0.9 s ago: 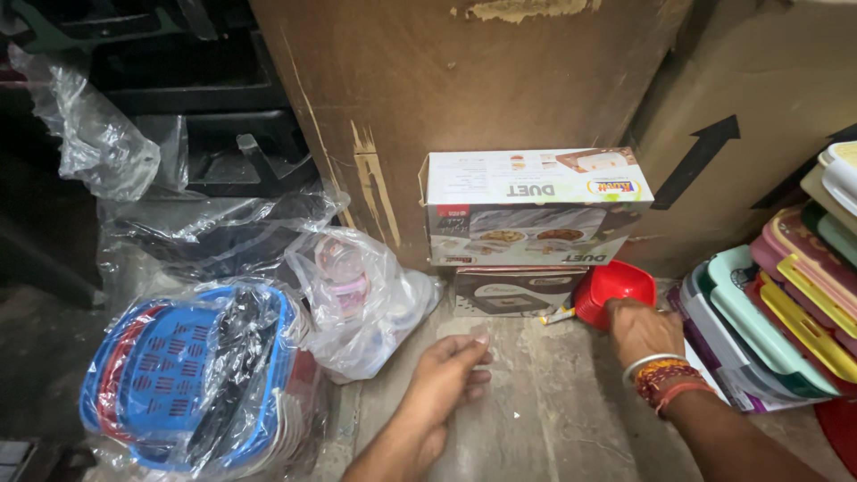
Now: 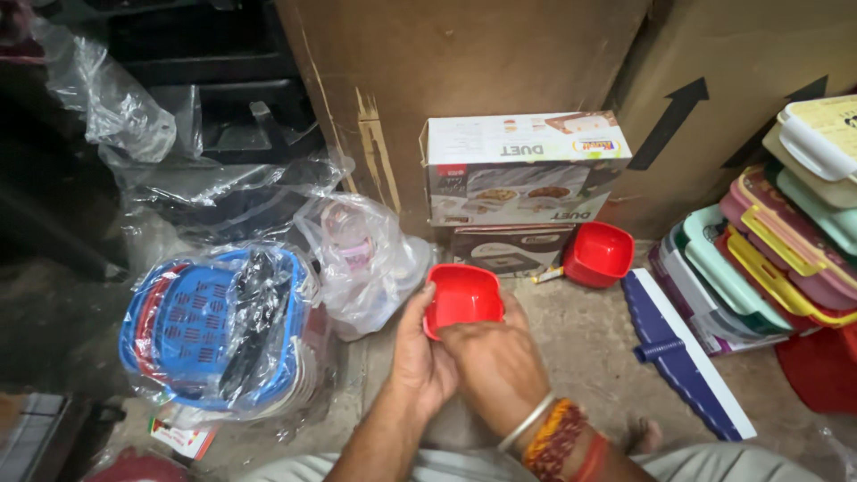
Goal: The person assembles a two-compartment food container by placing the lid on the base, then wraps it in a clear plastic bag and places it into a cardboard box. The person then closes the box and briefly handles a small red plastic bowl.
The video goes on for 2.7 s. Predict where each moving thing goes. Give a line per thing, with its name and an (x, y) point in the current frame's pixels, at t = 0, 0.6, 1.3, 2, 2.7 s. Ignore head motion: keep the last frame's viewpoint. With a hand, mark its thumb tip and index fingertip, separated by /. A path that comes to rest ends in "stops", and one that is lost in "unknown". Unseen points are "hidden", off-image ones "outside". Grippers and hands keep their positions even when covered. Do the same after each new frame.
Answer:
left hand: (426, 283)/(462, 281) (426, 274)/(463, 267) (414, 269)/(452, 269) (424, 286)/(446, 281) (429, 301)/(454, 293)
right hand: (465, 354)/(451, 341) (475, 327)/(458, 304) (440, 355)/(451, 325) (512, 292)/(488, 290) (452, 330)/(465, 277)

